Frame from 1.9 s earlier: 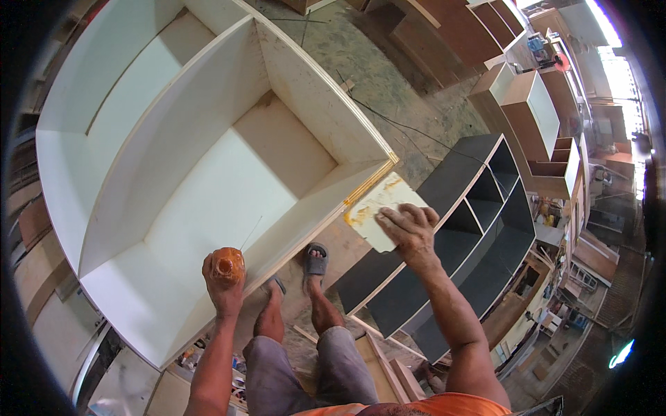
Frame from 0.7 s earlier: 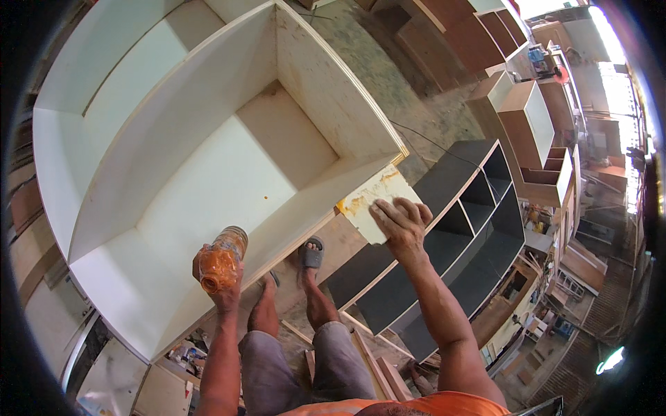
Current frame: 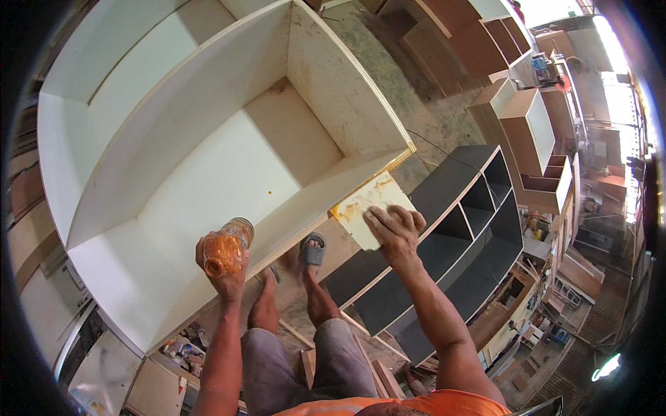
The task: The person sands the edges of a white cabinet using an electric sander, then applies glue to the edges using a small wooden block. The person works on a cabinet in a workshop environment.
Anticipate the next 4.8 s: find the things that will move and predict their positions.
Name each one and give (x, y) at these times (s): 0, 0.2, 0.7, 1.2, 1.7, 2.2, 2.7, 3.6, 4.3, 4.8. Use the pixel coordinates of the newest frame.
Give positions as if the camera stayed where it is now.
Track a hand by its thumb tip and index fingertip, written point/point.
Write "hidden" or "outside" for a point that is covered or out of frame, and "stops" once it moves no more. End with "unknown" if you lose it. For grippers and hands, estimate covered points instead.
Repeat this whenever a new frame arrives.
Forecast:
plastic bottle of amber glue: (226, 249) (226, 248) (228, 246) (228, 245) (227, 245) (226, 243) (192, 271) (124, 327) (133, 318) (135, 302)
flat glue-stained spreader board: (371, 210) (372, 214) (357, 227) (339, 237) (339, 235) (324, 253) (317, 277) (191, 305) (153, 343) (210, 383)
left hand: (245, 252)/(203, 238) (245, 252)/(205, 237) (246, 250)/(206, 235) (247, 250)/(208, 236) (247, 249)/(208, 235) (245, 247)/(206, 234) (213, 277)/(169, 259) (143, 338)/(101, 307) (151, 330)/(112, 298) (152, 313)/(122, 291)
right hand: (377, 231)/(368, 217) (376, 235)/(368, 220) (362, 246)/(351, 231) (345, 256)/(336, 242) (344, 257)/(335, 243) (329, 270)/(319, 258) (322, 292)/(313, 279) (199, 306)/(199, 307) (156, 351)/(165, 341) (217, 387)/(206, 364)

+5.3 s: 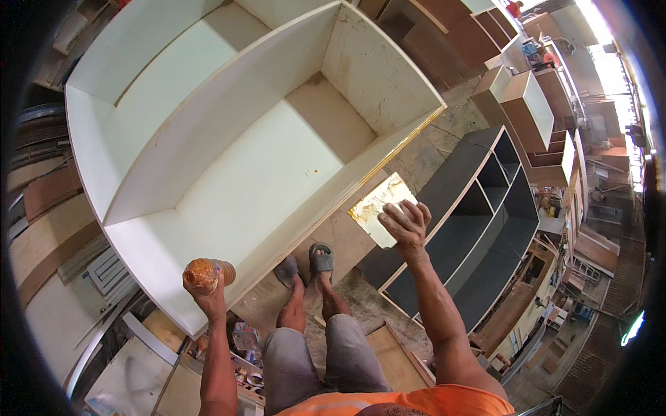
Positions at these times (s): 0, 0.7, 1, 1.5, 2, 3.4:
plastic bottle of amber glue: (207, 276) (219, 276) (219, 275) (221, 274) (221, 273) (225, 269)
flat glue-stained spreader board: (384, 209) (375, 189) (378, 192) (384, 207) (363, 206) (331, 240)
left hand: (220, 275)/(189, 269) (232, 274)/(203, 269) (232, 274)/(205, 270) (233, 273)/(204, 268) stops
right hand: (387, 223)/(381, 216) (384, 205)/(373, 195) (388, 207)/(376, 198) (388, 221)/(378, 209) (372, 226)/(359, 212) (341, 256)/(327, 244)

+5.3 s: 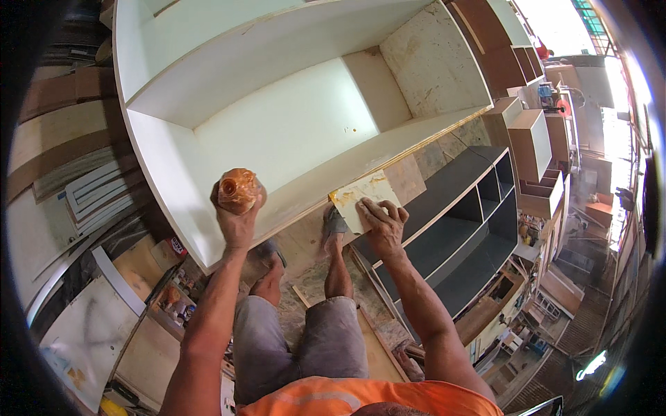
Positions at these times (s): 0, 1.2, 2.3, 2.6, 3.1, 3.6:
plastic bottle of amber glue: (239, 191) (202, 200) (206, 198) (207, 197) (155, 274) (108, 352)
flat glue-stained spreader board: (364, 202) (318, 227) (300, 238) (313, 258) (305, 329) (220, 410)
left hand: (258, 194)/(227, 182) (213, 212)/(190, 180) (213, 212)/(192, 180) (216, 210)/(193, 178) (179, 293)/(134, 246) (104, 346)/(76, 342)
right hand: (368, 224)/(362, 205) (326, 249)/(314, 232) (306, 261)/(297, 244) (320, 278)/(320, 264) (334, 335)/(330, 324) outside/(242, 401)

